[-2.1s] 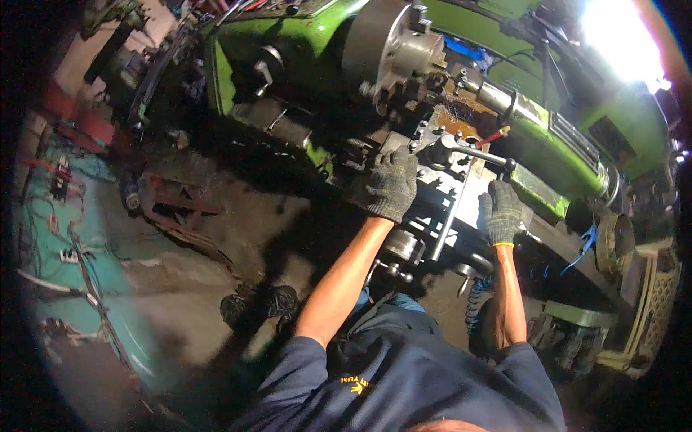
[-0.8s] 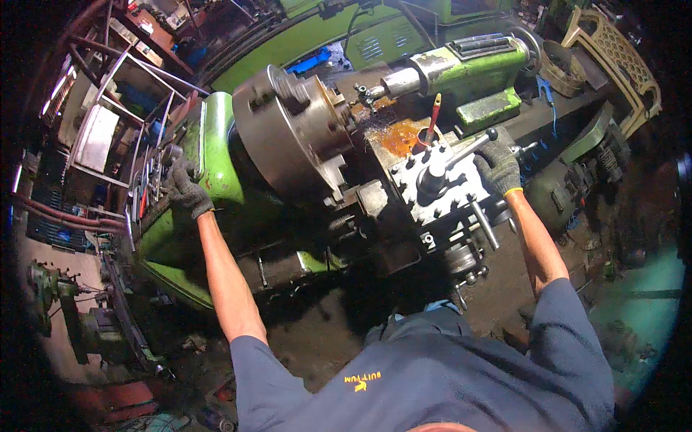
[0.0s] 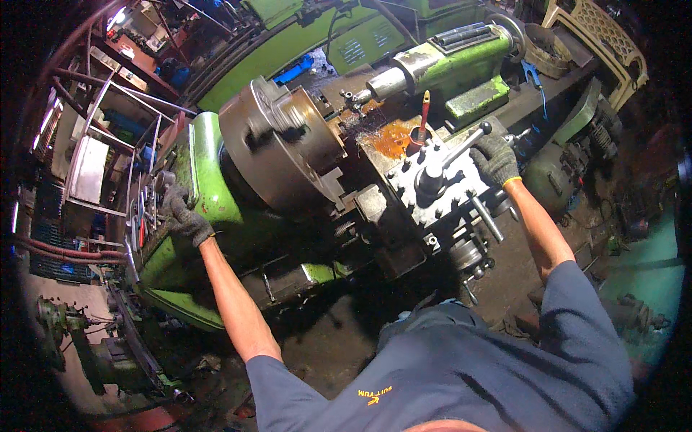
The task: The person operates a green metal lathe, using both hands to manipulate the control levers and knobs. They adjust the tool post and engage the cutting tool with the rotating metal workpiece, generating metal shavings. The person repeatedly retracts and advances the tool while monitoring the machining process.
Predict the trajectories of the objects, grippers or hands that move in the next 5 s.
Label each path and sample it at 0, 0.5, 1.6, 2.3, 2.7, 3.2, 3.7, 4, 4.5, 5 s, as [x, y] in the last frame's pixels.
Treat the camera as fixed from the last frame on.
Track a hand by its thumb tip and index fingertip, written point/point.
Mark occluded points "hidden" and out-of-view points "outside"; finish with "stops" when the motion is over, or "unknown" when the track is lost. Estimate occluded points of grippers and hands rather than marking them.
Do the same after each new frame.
left hand: [175, 197]/[184, 190] [176, 196]/[181, 192] [178, 195]/[184, 193] [176, 194]/[180, 189] [174, 198]/[171, 187] [343, 284]/[348, 287] [341, 272]/[346, 273] [332, 276]/[332, 278] stops

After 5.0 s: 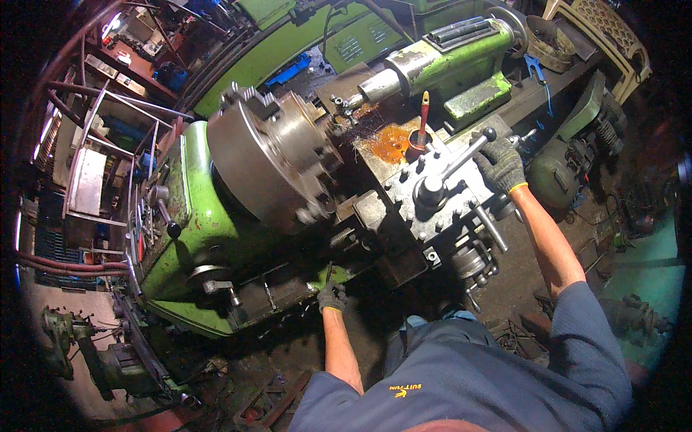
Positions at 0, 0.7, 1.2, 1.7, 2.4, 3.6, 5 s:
left hand: [333, 279]/[333, 283] [334, 279]/[335, 284] [332, 279]/[333, 282] [334, 278]/[334, 282] [332, 278]/[333, 284] [332, 279]/[333, 284] [356, 296]/[356, 295]

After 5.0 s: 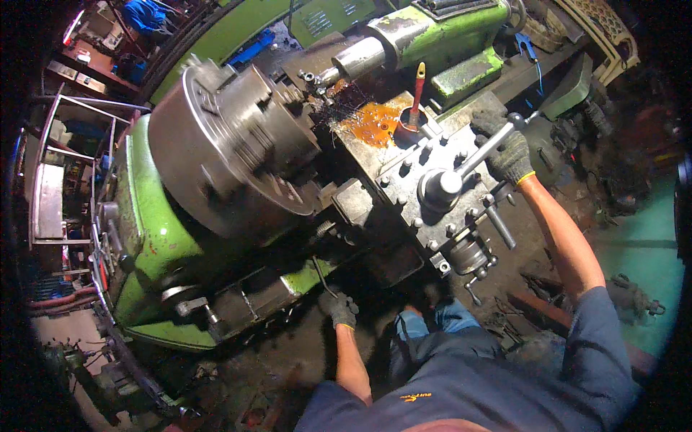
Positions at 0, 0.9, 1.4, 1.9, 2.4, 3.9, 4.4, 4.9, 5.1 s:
left hand: [342, 292]/[341, 290] [316, 304]/[312, 302] [163, 233]/[161, 220] [144, 211]/[139, 203] [147, 207]/[142, 201] [141, 209]/[138, 203] [143, 208]/[141, 201] [136, 211]/[132, 202] [137, 212]/[133, 204]

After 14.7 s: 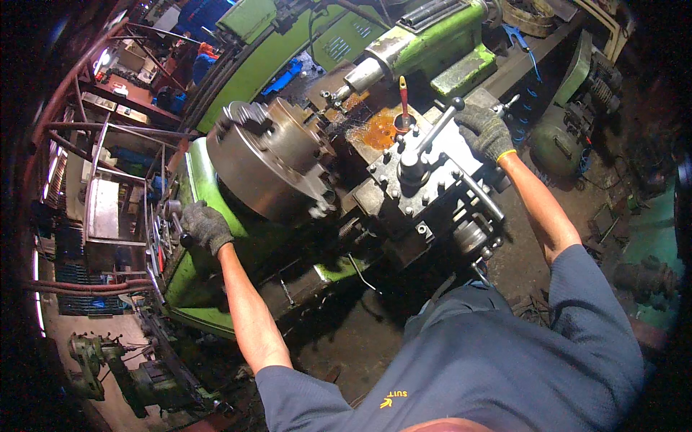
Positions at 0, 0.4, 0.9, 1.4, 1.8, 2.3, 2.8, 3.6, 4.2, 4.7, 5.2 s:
round metal tailstock handwheel: [490, 11] [490, 11] [490, 11] [490, 11] [490, 11] [490, 11] [490, 11] [490, 11] [490, 11] outside outside
left hand: [203, 206]/[202, 202] [203, 208]/[202, 203] [203, 209]/[201, 203] [198, 207]/[194, 206] [303, 212]/[291, 196] [410, 87]/[401, 71] [423, 109]/[422, 81] [477, 112]/[463, 105] [468, 108]/[458, 115] [471, 126]/[460, 125] [475, 129]/[464, 126]
right hand: [464, 130]/[462, 118] [464, 130]/[461, 119] [464, 131]/[461, 119] [464, 127]/[459, 116] [453, 128]/[452, 125] [442, 119]/[439, 115] [431, 113]/[430, 108] [466, 131]/[464, 112] [499, 31]/[502, 23] outside outside

